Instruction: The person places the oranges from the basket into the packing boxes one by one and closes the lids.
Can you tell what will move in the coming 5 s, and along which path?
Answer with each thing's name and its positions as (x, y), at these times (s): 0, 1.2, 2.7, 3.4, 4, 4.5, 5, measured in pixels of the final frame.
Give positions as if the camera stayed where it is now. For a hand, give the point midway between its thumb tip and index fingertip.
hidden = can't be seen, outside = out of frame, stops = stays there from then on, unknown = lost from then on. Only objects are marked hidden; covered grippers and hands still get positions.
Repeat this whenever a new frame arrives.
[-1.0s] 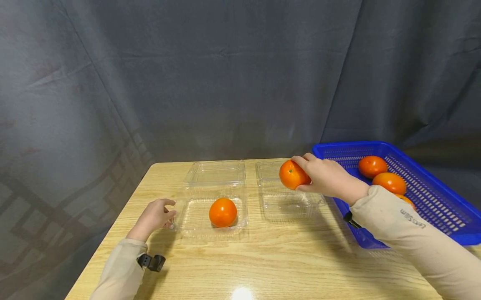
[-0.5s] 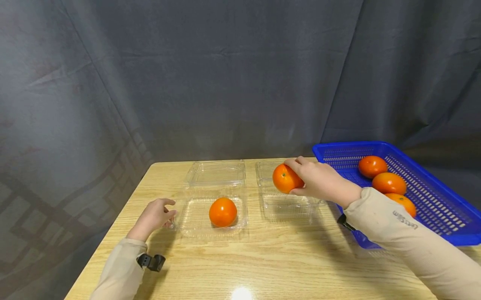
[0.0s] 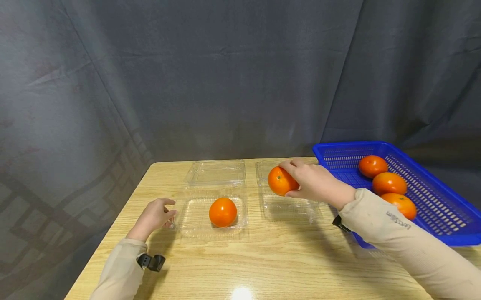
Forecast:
orange: (283, 181) (270, 187) (253, 196) (243, 203) (237, 204) (232, 208) (229, 211)
orange: (223, 212) (223, 212) (223, 212) (223, 212) (217, 214) (208, 214) (202, 211)
right hand: (286, 183) (272, 190) (256, 199) (245, 205) (239, 206) (232, 210) (230, 213)

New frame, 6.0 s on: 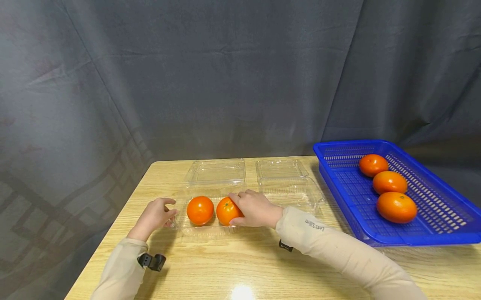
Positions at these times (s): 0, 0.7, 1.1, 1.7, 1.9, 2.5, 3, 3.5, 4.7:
right hand: (231, 212) (232, 212) (232, 213) (232, 212) (232, 212) (240, 209) (260, 197) (283, 189) (338, 178)

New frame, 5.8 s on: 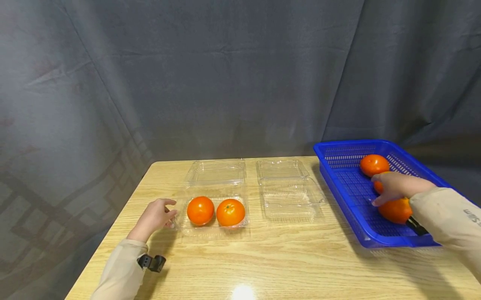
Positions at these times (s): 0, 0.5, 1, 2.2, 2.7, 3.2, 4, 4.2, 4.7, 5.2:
orange: (396, 209) (396, 209) (397, 208) hidden hidden (394, 197) (388, 190) (386, 188) (377, 182) (372, 177)

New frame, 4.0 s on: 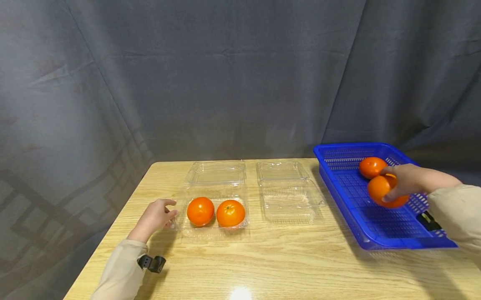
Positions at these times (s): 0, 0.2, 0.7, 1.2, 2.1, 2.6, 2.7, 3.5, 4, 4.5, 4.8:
orange: (387, 192) (386, 189) (376, 184) (371, 179) (359, 175) (351, 175) (350, 175) (339, 176) (330, 175) (322, 176) (317, 175)
right hand: (389, 189) (386, 187) (379, 182) (374, 179) (361, 176) (354, 177) (353, 177) (341, 177) (332, 177) (323, 177) (319, 177)

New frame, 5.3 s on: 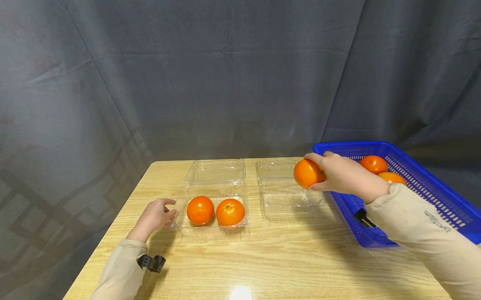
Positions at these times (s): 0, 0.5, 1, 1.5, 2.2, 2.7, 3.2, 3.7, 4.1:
orange: (310, 173) (303, 175) (296, 176) (289, 178) (280, 178) (275, 181) (269, 183) (264, 185) (261, 186)
right hand: (311, 175) (305, 176) (298, 178) (291, 179) (282, 180) (275, 183) (269, 185) (264, 188) (261, 189)

